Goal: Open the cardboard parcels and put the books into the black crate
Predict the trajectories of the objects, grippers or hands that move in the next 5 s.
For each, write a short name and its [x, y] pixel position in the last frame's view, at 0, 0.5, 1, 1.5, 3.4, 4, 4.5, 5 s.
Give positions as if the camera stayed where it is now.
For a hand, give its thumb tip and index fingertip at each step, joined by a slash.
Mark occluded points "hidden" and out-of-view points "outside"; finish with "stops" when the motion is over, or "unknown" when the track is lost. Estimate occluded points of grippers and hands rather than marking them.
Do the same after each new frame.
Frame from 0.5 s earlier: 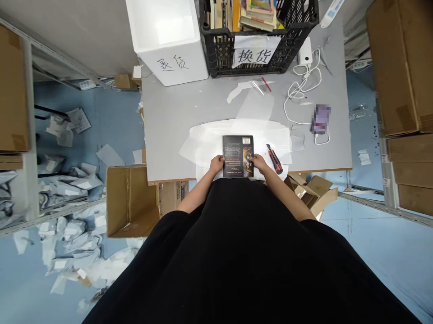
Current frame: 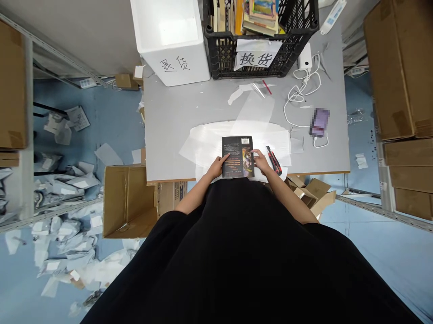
dark book with illustrated cover: [238, 157] [241, 142] [236, 156] [238, 142] outside hidden hidden hidden
left hand: [222, 169]/[229, 155] [223, 140]/[223, 140] [225, 152]/[224, 151] [225, 142]/[223, 137] [203, 151]/[204, 152] [183, 205]/[183, 204] [154, 242]/[155, 239] [141, 238]/[143, 236]
right hand: [254, 159]/[252, 152] [255, 142]/[257, 143] [250, 157]/[248, 154] [253, 142]/[251, 139] [250, 151]/[248, 148] [219, 161]/[219, 160] [171, 203]/[174, 200] [150, 203]/[153, 201]

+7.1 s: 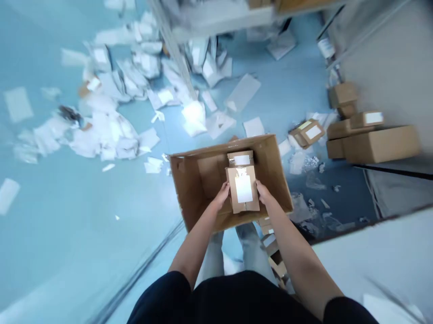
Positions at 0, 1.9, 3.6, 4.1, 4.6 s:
small cardboard parcel with white label: [243, 189] outside hidden hidden hidden
left hand: [229, 181]/[231, 179] [386, 319]/[377, 291] [230, 164]/[229, 163] unknown
right hand: [255, 179]/[250, 182] outside [252, 161]/[254, 159] [249, 159]/[252, 157] [253, 166]/[256, 162]

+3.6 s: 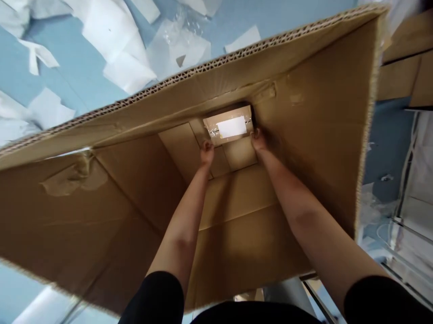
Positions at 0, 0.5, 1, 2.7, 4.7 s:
small cardboard parcel with white label: [230, 126] [229, 126] [223, 149] hidden hidden
right hand: [250, 132]/[253, 127] [244, 129]/[249, 124] [254, 156]/[260, 145] unknown

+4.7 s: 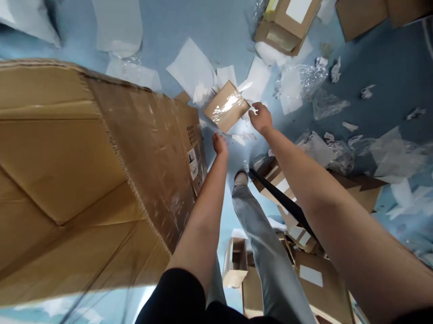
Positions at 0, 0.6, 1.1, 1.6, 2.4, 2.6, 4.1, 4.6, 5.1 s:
long taped cardboard parcel: [226, 107] [228, 109] [298, 131] hidden hidden hidden outside outside outside
right hand: [248, 108]/[250, 105] [248, 100]/[244, 103] [375, 121]/[338, 136] unknown

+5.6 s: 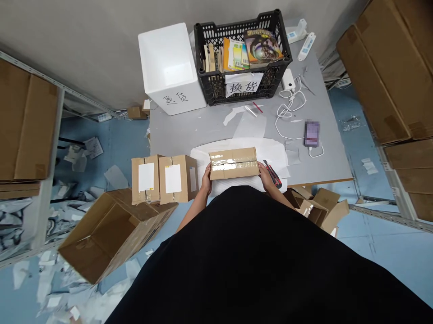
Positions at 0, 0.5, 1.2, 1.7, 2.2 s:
long taped cardboard parcel: [234, 164] [234, 164] [231, 165] [232, 155] [232, 155]
left hand: [210, 168]/[212, 162] [205, 168]/[208, 164] [204, 171]/[210, 169] [209, 129]/[210, 128] [292, 133]/[293, 130]
right hand: [259, 165]/[253, 162] [260, 167]/[257, 164] [299, 146]/[305, 140] [301, 138]/[306, 134] [309, 140]/[311, 136]

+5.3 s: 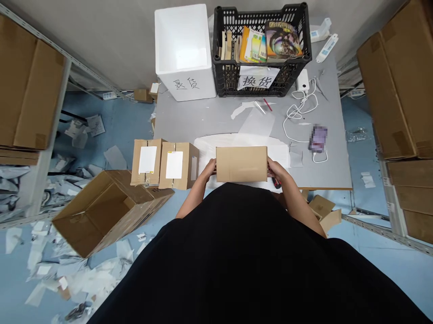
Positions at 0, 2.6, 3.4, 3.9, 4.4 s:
left hand: [220, 159]/[222, 163] [217, 171]/[218, 165] [221, 156]/[223, 163] [219, 166]/[222, 168] [222, 167]/[222, 160]
right hand: [263, 156]/[261, 164] [259, 171]/[257, 166] [264, 155]/[259, 162] [259, 167]/[258, 168] [259, 172]/[256, 165]

